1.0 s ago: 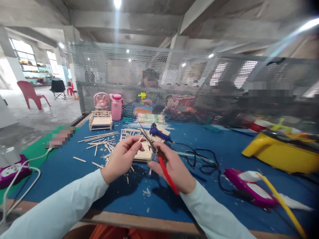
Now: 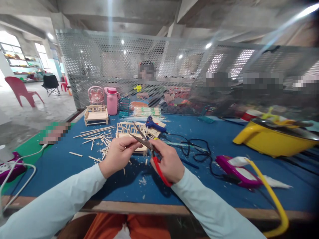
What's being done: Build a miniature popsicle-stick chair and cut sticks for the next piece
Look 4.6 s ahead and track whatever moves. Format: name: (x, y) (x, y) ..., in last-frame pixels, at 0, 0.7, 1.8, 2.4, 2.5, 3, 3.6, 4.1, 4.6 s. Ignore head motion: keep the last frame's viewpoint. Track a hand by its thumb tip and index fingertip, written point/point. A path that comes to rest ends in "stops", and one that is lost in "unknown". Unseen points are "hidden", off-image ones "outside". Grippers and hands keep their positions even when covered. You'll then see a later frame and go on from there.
red and yellow handled scissors: (152, 150) (153, 151) (151, 146) (184, 152) (191, 167) (188, 167) (200, 170) (212, 173) (212, 173)
thin wooden stick: (136, 139) (140, 142) (142, 147) (143, 142) (143, 143) (154, 164) (140, 110) (131, 121) (132, 122)
left hand: (141, 143)/(146, 143) (141, 141)/(144, 150) (143, 144)/(142, 156) (140, 145)/(147, 144) (140, 145)/(147, 143) (149, 162)/(154, 162) (134, 109)/(134, 105) (123, 118)/(126, 122) (126, 120)/(126, 123)
right hand: (154, 156)/(145, 144) (148, 155)/(145, 142) (150, 156)/(147, 138) (183, 158)/(181, 148) (199, 173)/(189, 161) (196, 173)/(188, 164) (145, 114)/(143, 117) (140, 121)/(138, 124) (139, 122)/(136, 124)

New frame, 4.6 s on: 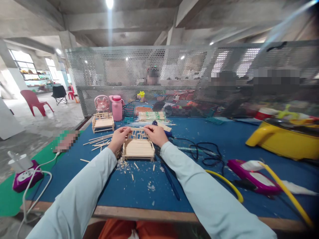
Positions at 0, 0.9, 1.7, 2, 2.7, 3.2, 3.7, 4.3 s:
left hand: (131, 128)/(131, 130) (128, 125)/(130, 128) (132, 128)/(131, 129) (132, 128)/(131, 129) (132, 128)/(131, 130) (126, 124)/(130, 127) (131, 128)/(130, 129) (131, 128)/(130, 130)

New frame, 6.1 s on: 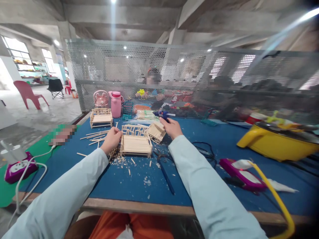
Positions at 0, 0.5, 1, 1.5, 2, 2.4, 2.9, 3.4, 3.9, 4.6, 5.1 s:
thin wooden stick: (117, 125) (117, 126) (118, 126) (118, 126) (117, 125) (118, 126) (118, 126) (117, 125) (120, 124) (141, 123) (133, 124)
blue hot glue gun: (164, 116) (157, 118) (157, 119) (157, 119) (156, 117) (146, 120) (146, 120) (151, 117) (156, 127) (167, 133) (167, 133)
left hand: (121, 132)/(119, 133) (122, 133)/(120, 133) (122, 133)/(120, 133) (122, 133)/(120, 133) (122, 133)/(120, 134) (122, 133)/(119, 134) (122, 133)/(119, 133) (121, 132)/(120, 133) (118, 126)/(121, 125) (137, 124)/(139, 118) (123, 121)/(125, 122)
right hand: (159, 118)/(159, 122) (158, 121)/(159, 128) (158, 122)/(160, 130) (158, 123)/(161, 130) (157, 120)/(159, 128) (146, 124)/(147, 131) (146, 124)/(146, 129) (152, 121)/(151, 127) (160, 127)/(158, 125) (145, 124)/(145, 125) (144, 125)/(142, 126)

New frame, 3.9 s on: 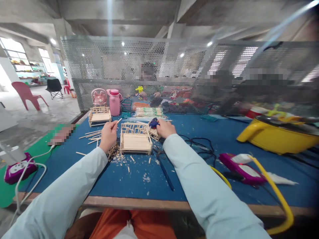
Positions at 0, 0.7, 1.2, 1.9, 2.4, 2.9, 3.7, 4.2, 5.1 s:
thin wooden stick: (118, 122) (140, 120) (132, 122) (134, 122) stops
blue hot glue gun: (155, 123) (164, 123) stops
left hand: (116, 124)/(119, 123) (136, 122)/(138, 116) (121, 119)/(123, 120) (126, 121)/(127, 122) (125, 120)/(126, 121) (126, 122)/(127, 122) (126, 122)/(127, 122) (111, 116)/(114, 120) (123, 123)/(124, 119)
right hand: (159, 123)/(158, 122) (143, 121)/(144, 122) (143, 122)/(141, 124) (143, 122)/(140, 123) (143, 121)/(141, 121) (142, 122)/(140, 124) (142, 122)/(140, 124) (154, 129)/(155, 129) (145, 123)/(142, 120)

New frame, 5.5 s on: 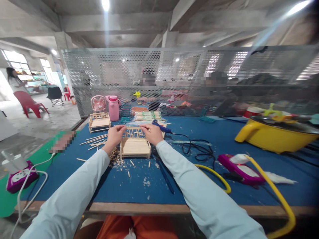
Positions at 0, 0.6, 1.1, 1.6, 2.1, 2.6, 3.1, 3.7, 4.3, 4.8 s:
miniature wooden stick chair: (135, 144) (135, 144) (135, 144) (134, 144) (140, 139) (141, 146) (139, 126) (125, 125) (107, 122) (128, 128)
left hand: (126, 128)/(126, 127) (126, 128)/(126, 128) (124, 127)/(124, 125) (122, 140)/(125, 138) (127, 136)/(128, 133) (131, 136)/(140, 141) (118, 131)/(129, 133) (122, 128)/(125, 125) (105, 123)/(109, 121) (124, 132)/(126, 129)
right hand: (142, 128)/(138, 126) (142, 128)/(139, 127) (144, 126)/(141, 123) (143, 143)/(150, 148) (153, 131)/(155, 137) (148, 129)/(148, 131) (155, 123)/(155, 128) (145, 126)/(146, 124) (165, 117)/(160, 125) (146, 127)/(137, 126)

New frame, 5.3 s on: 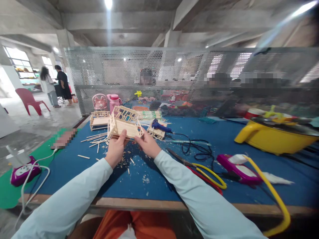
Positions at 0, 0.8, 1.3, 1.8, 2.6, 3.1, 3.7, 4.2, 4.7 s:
red and yellow handled scissors: (194, 169) (194, 169) (194, 169) (194, 169) (189, 166) (184, 151) (160, 133) (163, 155) (155, 173)
miniature wooden stick chair: (125, 124) (121, 121) (122, 123) (127, 125) (126, 120) (127, 119) (120, 114) (121, 127) (119, 124)
left hand: (127, 129)/(126, 125) (123, 127)/(121, 120) (108, 122)/(114, 122) (114, 124)/(121, 122) (111, 121)/(117, 119) (113, 123)/(119, 120) (108, 120)/(114, 116) (112, 125)/(118, 120) (111, 125)/(116, 122)
right hand: (133, 135)/(133, 126) (137, 134)/(142, 142) (145, 139)/(143, 132) (141, 131)/(143, 142) (188, 165)/(188, 159) (177, 158)/(178, 143) (155, 130)/(154, 130) (168, 142)/(150, 155) (163, 161)/(142, 182)

